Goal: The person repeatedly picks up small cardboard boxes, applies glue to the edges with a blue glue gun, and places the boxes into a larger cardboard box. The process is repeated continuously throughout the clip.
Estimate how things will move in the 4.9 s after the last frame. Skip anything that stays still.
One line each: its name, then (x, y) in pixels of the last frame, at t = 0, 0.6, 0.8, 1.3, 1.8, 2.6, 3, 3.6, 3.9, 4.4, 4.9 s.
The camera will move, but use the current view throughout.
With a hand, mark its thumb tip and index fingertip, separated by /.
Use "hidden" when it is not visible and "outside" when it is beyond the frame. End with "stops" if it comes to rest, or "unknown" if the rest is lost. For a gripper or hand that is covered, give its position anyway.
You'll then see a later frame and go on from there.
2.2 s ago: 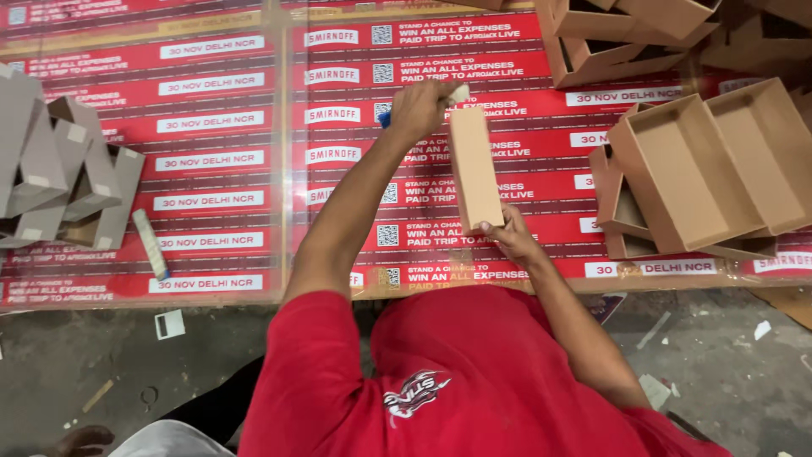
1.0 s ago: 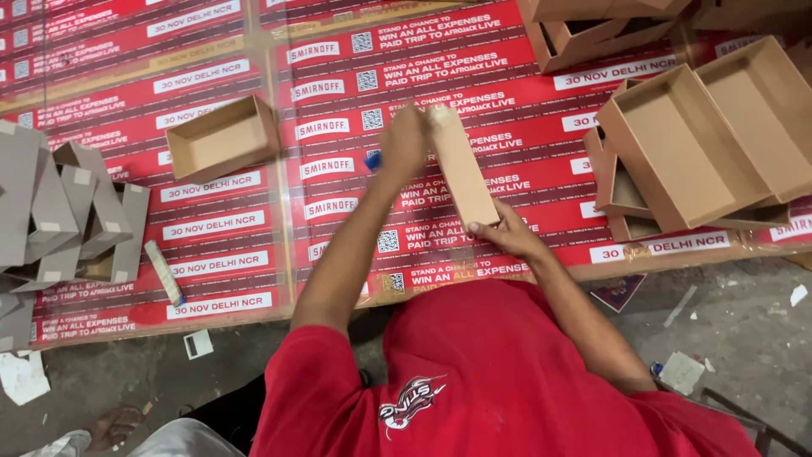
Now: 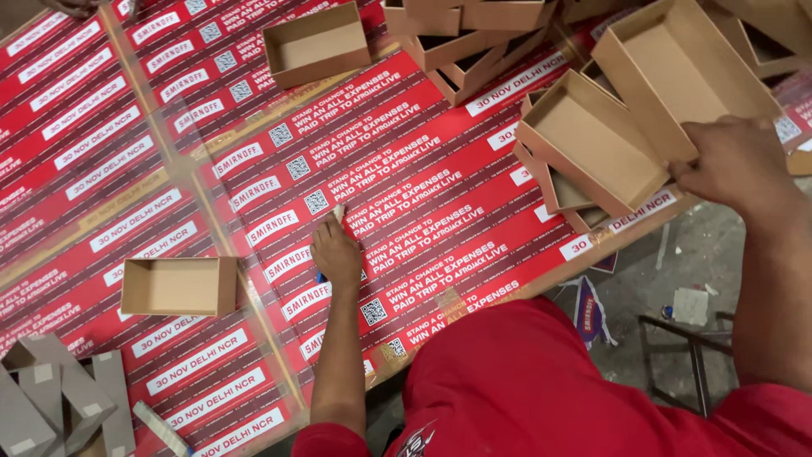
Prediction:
brown cardboard box: (685, 79) (594, 119) stops
brown cardboard box: (179, 287) (131, 299) (197, 284) (299, 233) (353, 234) (362, 245) (362, 249) (360, 250) (358, 247) (353, 257) (374, 240)
blue and white hand tool: (330, 244) (210, 306) (271, 302) (305, 313) (300, 299) (363, 268) (366, 285) (370, 260) (380, 276) (274, 214) (403, 273)
left hand: (341, 232)/(328, 212) (209, 280)/(178, 287) (277, 282)/(255, 278) (296, 311)/(252, 335) (302, 303)/(297, 301) (358, 281)/(363, 251) (363, 299)/(367, 289) (363, 273)/(365, 253) (376, 296)/(380, 266) (269, 217)/(279, 226) (388, 291)/(398, 264)
right hand: (671, 162)/(685, 138) (616, 195)/(624, 180) (460, 279)/(454, 245) (349, 287)/(353, 251) (404, 258)/(402, 245) (418, 279)/(408, 266) (416, 285)/(401, 266) (412, 286)/(398, 266) (411, 285)/(399, 268) (408, 281)/(395, 261) (415, 274)/(402, 251)

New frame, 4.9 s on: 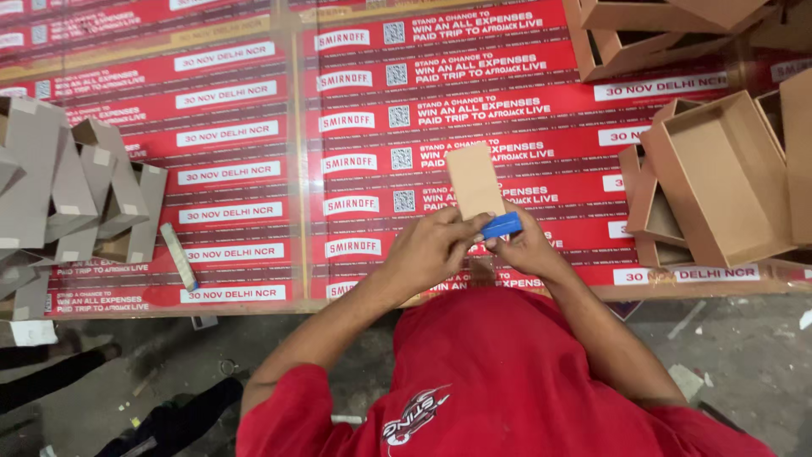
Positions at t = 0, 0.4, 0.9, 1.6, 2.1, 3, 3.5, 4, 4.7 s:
blue and white hand tool: (490, 230) (495, 215) (433, 136) (468, 235) (426, 165) (401, 109) (433, 117) (436, 165) (490, 220)
left hand: (467, 240)/(489, 219) (471, 227)/(494, 203) (427, 144)/(434, 119) (453, 242)/(468, 223) (418, 176)/(426, 155) (399, 114)/(400, 115) (423, 124)/(417, 112) (422, 173)/(426, 169) (472, 223)/(490, 206)
right hand: (486, 239)/(483, 213) (485, 227)/(486, 217) (496, 219)/(491, 191) (501, 211)/(492, 185) (487, 226)/(481, 204) (486, 228)/(483, 210) (491, 226)/(488, 203) (490, 226)/(484, 208) (497, 227)/(491, 201)

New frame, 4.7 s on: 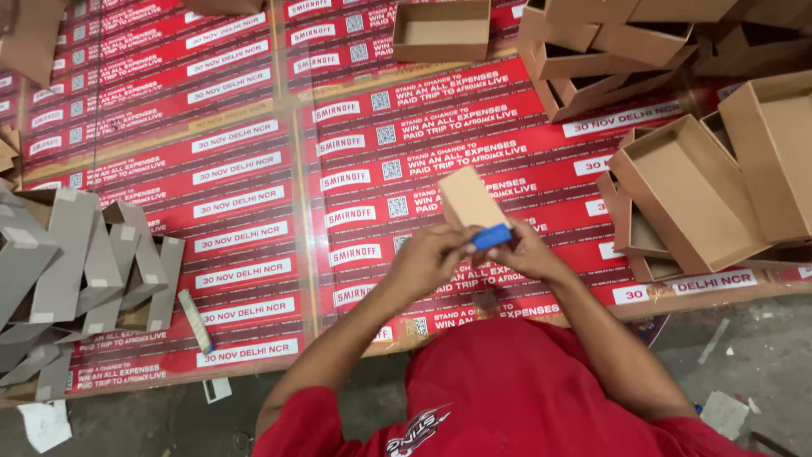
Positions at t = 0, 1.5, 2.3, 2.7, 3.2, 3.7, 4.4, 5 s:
brown cardboard box: (473, 206) (485, 209) (476, 210) (488, 205) (493, 210) (556, 200) (738, 190) (742, 192)
blue and white hand tool: (480, 241) (489, 199) (425, 172) (496, 249) (426, 149) (420, 203) stops
left hand: (463, 245)/(478, 228) (469, 209)/(487, 189) (423, 181)/(428, 166) (485, 253)/(499, 238) (425, 159)/(427, 152) (418, 211)/(412, 198) stops
right hand: (489, 251)/(482, 229) (495, 243)/(492, 221) (499, 233)/(490, 230) (493, 268)/(491, 253) (509, 257)/(504, 246) (573, 299)/(580, 286) (692, 252)/(723, 234) (501, 259)/(510, 223)

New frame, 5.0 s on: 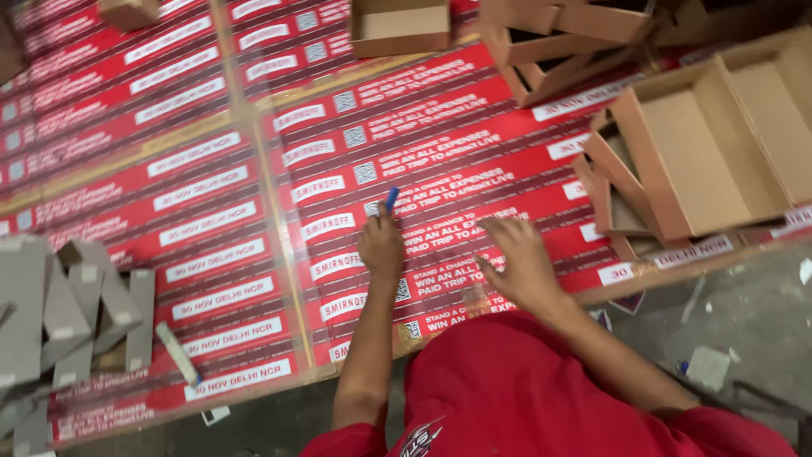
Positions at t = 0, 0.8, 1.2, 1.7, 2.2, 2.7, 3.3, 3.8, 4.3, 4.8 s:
brown cardboard box: (400, 25) (400, 10) (420, 171) (445, 223) (452, 232) (445, 228) (451, 234) (457, 238) (470, 248) (466, 245)
blue and white hand tool: (388, 207) (384, 196) (384, 204) (437, 220) (406, 187) (479, 277) (429, 214) (478, 272) (406, 215) (449, 223)
left hand: (387, 215)/(378, 204) (389, 217)/(373, 200) (388, 213)/(386, 203) (438, 230)/(434, 213) (407, 195)/(401, 181) (474, 288)/(474, 271) (427, 220)/(427, 208) (473, 279)/(474, 255) (403, 212)/(399, 196) (443, 236)/(442, 212)
right hand: (478, 258)/(482, 220) (441, 41)/(440, 32) (461, 201)/(460, 201) (495, 253)/(483, 247) (492, 267)/(483, 250) (488, 271)/(480, 256) (481, 270)/(475, 261) (484, 268)/(482, 259) (487, 270)/(475, 248) (485, 272)/(474, 251)

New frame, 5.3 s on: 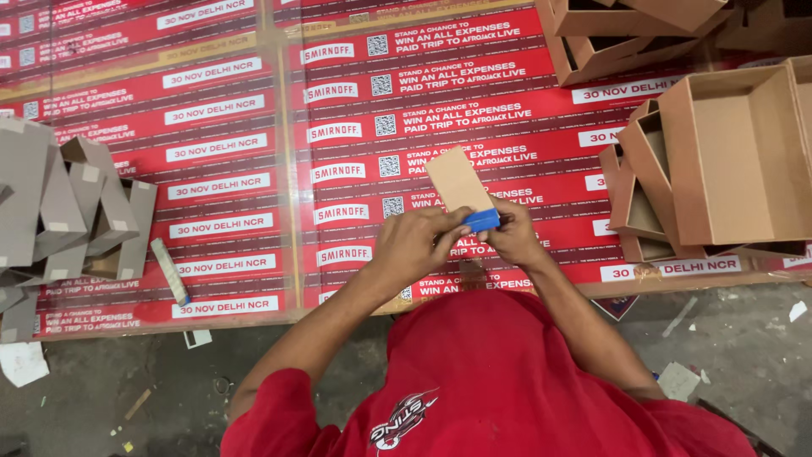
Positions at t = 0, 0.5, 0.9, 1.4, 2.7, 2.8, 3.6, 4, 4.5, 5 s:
brown cardboard box: (461, 185) (453, 185) (454, 173) (470, 178) (468, 167) (463, 169) (460, 177) (473, 173) (481, 180) (485, 190)
blue and white hand tool: (469, 225) (415, 140) (479, 226) (470, 193) (496, 219) (491, 222) (434, 141) (449, 135) (499, 222) (488, 187)
left hand: (463, 229)/(470, 210) (417, 155)/(420, 145) (467, 232)/(480, 212) (459, 199)/(470, 184) (479, 217)/(495, 203) (478, 227)/(493, 210) (432, 148)/(438, 133) (447, 146)/(451, 120) (480, 240)/(499, 219) (468, 198)/(489, 172)
right hand: (474, 231)/(472, 211) (478, 236)/(468, 219) (485, 234)/(479, 231) (495, 230)/(484, 221) (495, 223)/(486, 219) (495, 224)/(486, 222) (485, 222)/(480, 205) (485, 206)/(476, 190) (496, 220)/(489, 207) (496, 231)/(488, 216)

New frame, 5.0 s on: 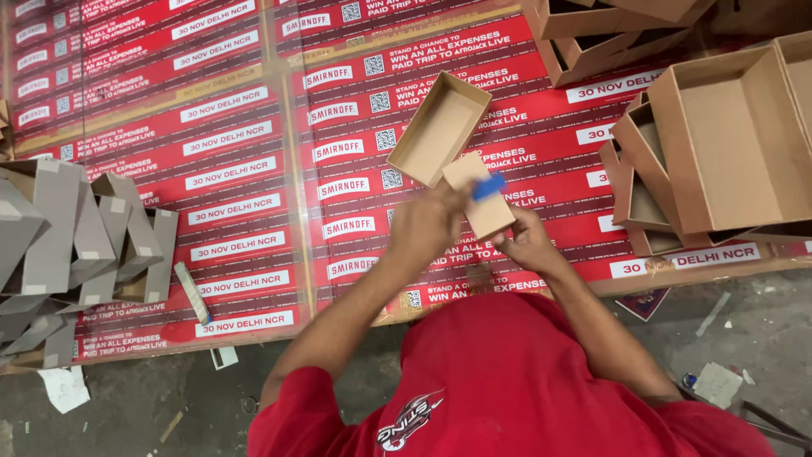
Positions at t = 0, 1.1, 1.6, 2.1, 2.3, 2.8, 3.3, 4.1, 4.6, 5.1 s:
brown cardboard box: (478, 196) (478, 196) (481, 176) (494, 191) (497, 197) (496, 200) (493, 190) (507, 199) (506, 215) (515, 218)
blue and white hand tool: (476, 193) (455, 248) (472, 241) (490, 217) (472, 147) (495, 158) (506, 241) (492, 201) (500, 236) (507, 230)
left hand: (457, 205)/(475, 178) (455, 254)/(458, 230) (464, 249)/(469, 229) (474, 231)/(490, 211) (458, 155)/(472, 133) (488, 163)/(501, 149) (481, 251)/(502, 227) (479, 208)/(494, 190) (478, 251)/(498, 229) (486, 241)/(506, 217)
right hand: (492, 235)/(484, 220) (502, 228)/(486, 199) (493, 249)/(490, 229) (503, 256)/(498, 242) (502, 258)/(498, 245) (503, 262)/(499, 242) (503, 261)/(499, 243) (502, 240)/(505, 214) (504, 254)/(502, 243) (510, 264)/(509, 245)

